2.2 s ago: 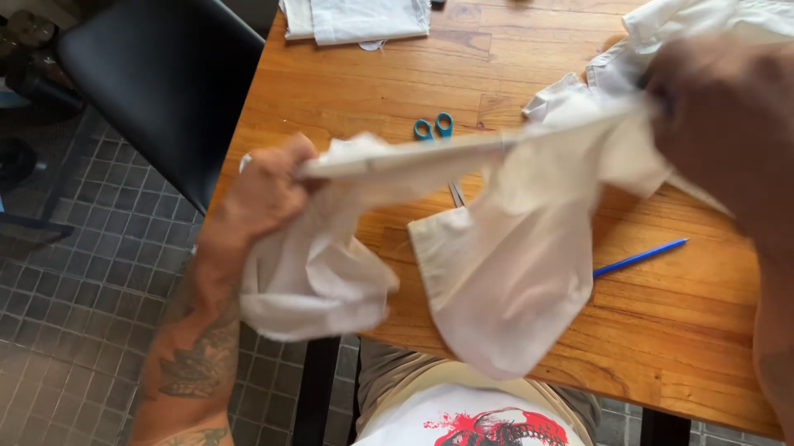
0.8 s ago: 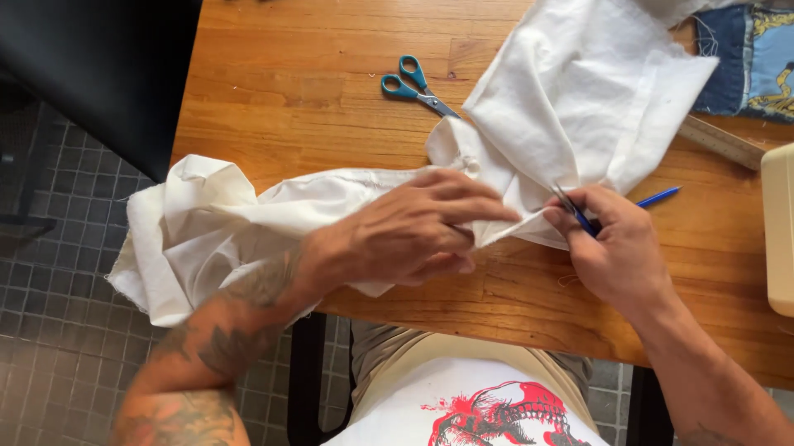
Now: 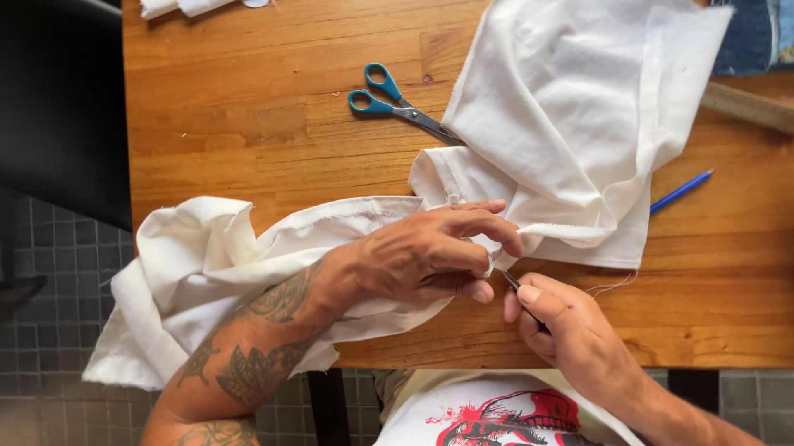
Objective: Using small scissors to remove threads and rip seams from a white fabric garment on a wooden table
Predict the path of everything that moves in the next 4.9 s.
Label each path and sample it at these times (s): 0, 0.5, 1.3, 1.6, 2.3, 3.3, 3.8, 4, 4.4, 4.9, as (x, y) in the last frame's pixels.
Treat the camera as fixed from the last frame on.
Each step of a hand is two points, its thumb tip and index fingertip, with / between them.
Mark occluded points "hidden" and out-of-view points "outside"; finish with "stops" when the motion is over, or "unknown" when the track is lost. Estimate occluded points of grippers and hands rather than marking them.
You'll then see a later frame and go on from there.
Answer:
white fabric garment: (440, 198) (461, 203) (459, 206) (458, 205) (458, 201) (456, 198) (454, 199) (452, 200) (437, 207) (428, 206)
small blue thread snips: (516, 285) (499, 283) (490, 285) (492, 284) (491, 287) (491, 288) (488, 284) (489, 283) (496, 283) (506, 284)
left hand: (488, 294)/(470, 284) (491, 296)/(474, 289) (491, 299)/(471, 295) (489, 297)/(464, 294) (487, 304)/(461, 304) (481, 304)/(455, 304) (483, 309)/(466, 308) (481, 307)/(466, 308) (476, 305)/(455, 308) (449, 308)/(431, 304)
right hand: (523, 288)/(513, 322) (509, 286)/(512, 331) (492, 288)/(512, 332) (499, 288)/(512, 335) (495, 296)/(508, 333) (492, 291)/(512, 336) (493, 287)/(506, 330) (492, 287)/(504, 327) (503, 289)/(515, 329) (514, 290)/(519, 325)

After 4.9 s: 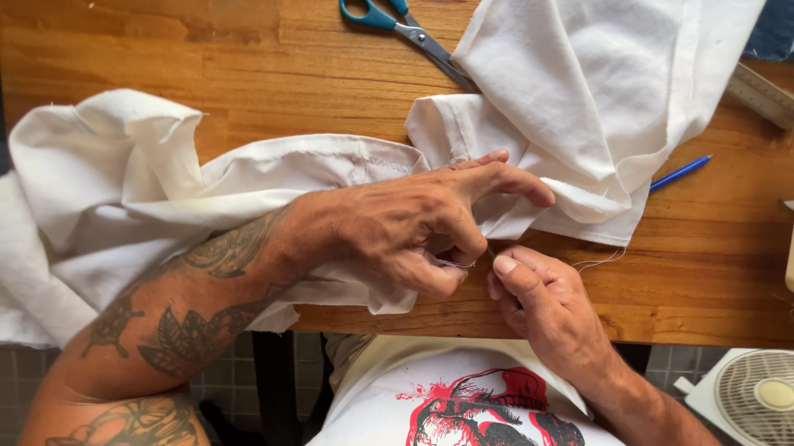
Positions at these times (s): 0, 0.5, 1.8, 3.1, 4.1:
white fabric garment: (434, 155) (431, 160) (435, 159) (432, 215) (438, 183)
small blue thread snips: (493, 254) (499, 256) hidden (555, 241) (573, 242)
left hand: (446, 277)/(424, 270) (448, 283)/(437, 281) (437, 281)/(424, 275) (434, 281)/(414, 289) (508, 258)/(482, 263)
right hand: (502, 261)/(500, 298) (505, 257)/(505, 296) (500, 257)/(499, 293) (533, 239)/(529, 224) (574, 264)/(544, 243)

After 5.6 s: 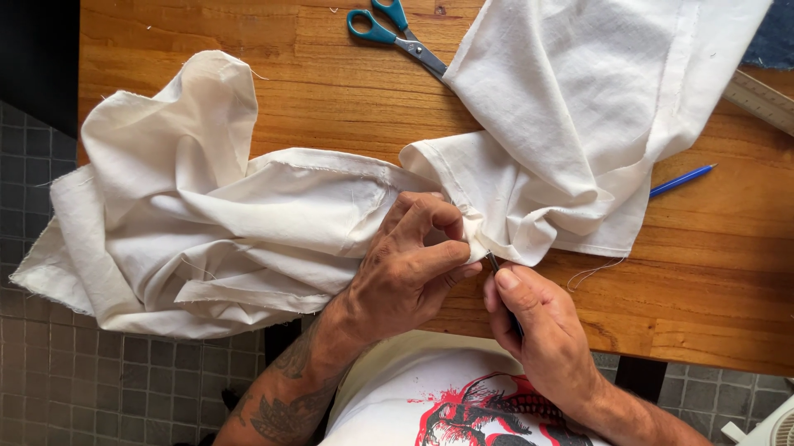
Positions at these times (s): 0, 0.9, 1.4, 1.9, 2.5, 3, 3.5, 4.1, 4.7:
small blue thread snips: (499, 273) (501, 276) (545, 279) (574, 242) (512, 297) (509, 287) (502, 268) (505, 271) (497, 266)
left hand: (478, 261)/(460, 261) (473, 265)/(460, 269) (480, 268)/(456, 268) (474, 261)/(455, 267) (474, 266)/(456, 275) (472, 266)/(454, 274) (467, 264)/(456, 273) stops
right hand: (503, 276)/(491, 314) (506, 282)/(495, 317) (495, 295)/(517, 237) (538, 239)/(544, 226) (516, 277)/(499, 322) (506, 279)/(501, 318) (504, 273)/(498, 316) (509, 275)/(501, 319) (502, 273)/(496, 315)

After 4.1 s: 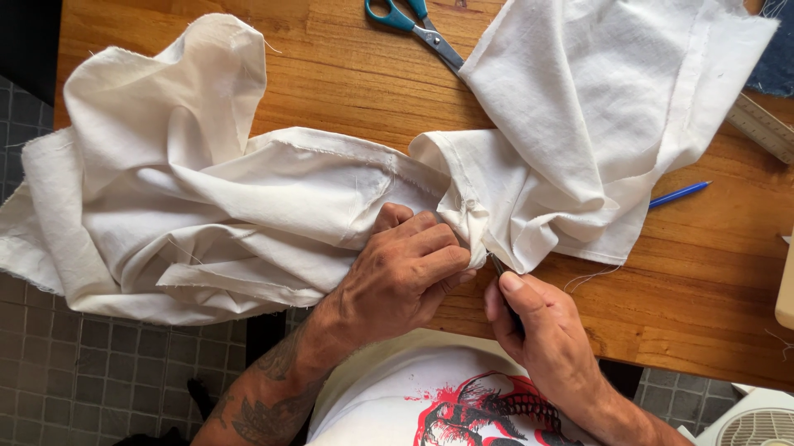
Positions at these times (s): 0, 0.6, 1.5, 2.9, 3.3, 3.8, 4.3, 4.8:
white fabric garment: (440, 186) (441, 186) (443, 184) (451, 184) (452, 163) (428, 173) (416, 177) (416, 176)
small blue thread snips: (502, 273) (495, 267) (529, 257) (595, 253) (573, 249) (494, 256) (475, 235) (473, 230)
left hand: (471, 263)/(457, 270) (465, 262)/(459, 275) (470, 256)/(448, 268) (439, 196)/(423, 204) (449, 176)/(445, 193) (464, 231)/(461, 233) (454, 238)/(454, 238) (456, 237)/(451, 239)
right hand: (507, 276)/(495, 320) (500, 274)/(491, 315) (484, 273)/(507, 232) (605, 263)/(586, 224) (573, 258)/(575, 252) (499, 271)/(496, 286) (486, 248)/(478, 279) (480, 246)/(475, 274)

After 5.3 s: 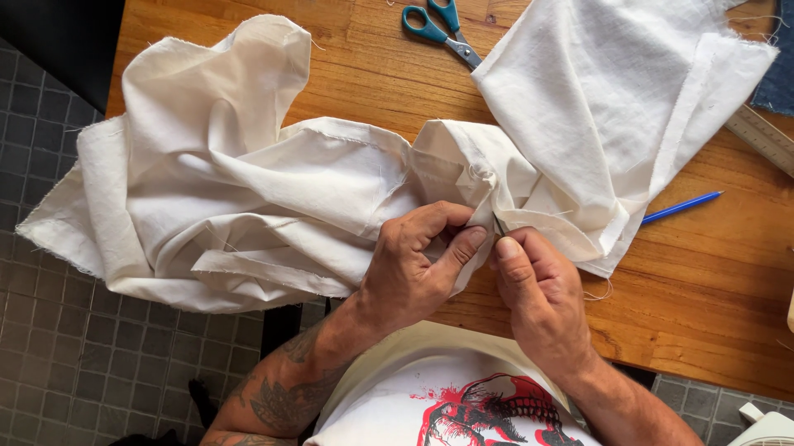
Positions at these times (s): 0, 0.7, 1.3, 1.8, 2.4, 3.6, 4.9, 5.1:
white fabric garment: (444, 177) (446, 179) (444, 177) (451, 166) (481, 192) (480, 160) (478, 166) (478, 167)
small blue thread snips: (500, 227) (506, 229) (502, 235) (626, 192) (616, 137) (486, 213) stops
left hand: (479, 232)/(477, 232) (481, 225)/(487, 227) (477, 222)/(484, 223) (468, 224)/(460, 233) (512, 214)/(484, 216) (475, 202)/(460, 206) (459, 215)/(453, 227) (457, 216)/(453, 227)
right hand: (507, 246)/(501, 274) (512, 244)/(493, 265) (507, 240)/(495, 258) (582, 207)/(584, 192) (589, 138)/(585, 126) (503, 218)/(513, 260) stops

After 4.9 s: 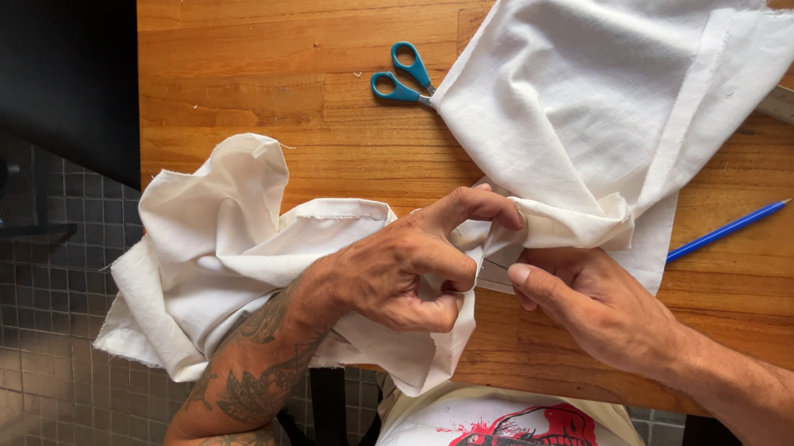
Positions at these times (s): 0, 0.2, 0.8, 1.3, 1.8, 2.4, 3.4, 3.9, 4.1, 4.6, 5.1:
white fabric garment: (468, 233) (468, 234) (467, 232) (470, 234) (471, 228) (478, 230) (476, 228) (462, 254) (450, 230) (458, 222) (464, 224)
small blue thread snips: (499, 265) (498, 264) (498, 264) (495, 264) (555, 259) (572, 177) (601, 144) (590, 172) (526, 230) (512, 227) (508, 228)
left hand: (456, 288)/(449, 305) (454, 290)/(449, 305) (453, 289)/(454, 305) (454, 290)/(448, 306) (453, 294)/(438, 303) (510, 230)/(491, 222) (528, 241)/(494, 223) (498, 253)/(470, 241) (501, 258)/(471, 240) (498, 247)/(464, 237) (500, 247)/(466, 237)
right hand: (515, 269)/(540, 311) (516, 269)/(541, 309) (515, 267)/(543, 310) (513, 267)/(543, 306) (505, 260)/(511, 267) (530, 188)/(538, 186) (557, 152)/(575, 184) (588, 181)/(576, 222) (546, 237)/(525, 274) (531, 236)/(539, 275) (525, 238)/(544, 277)

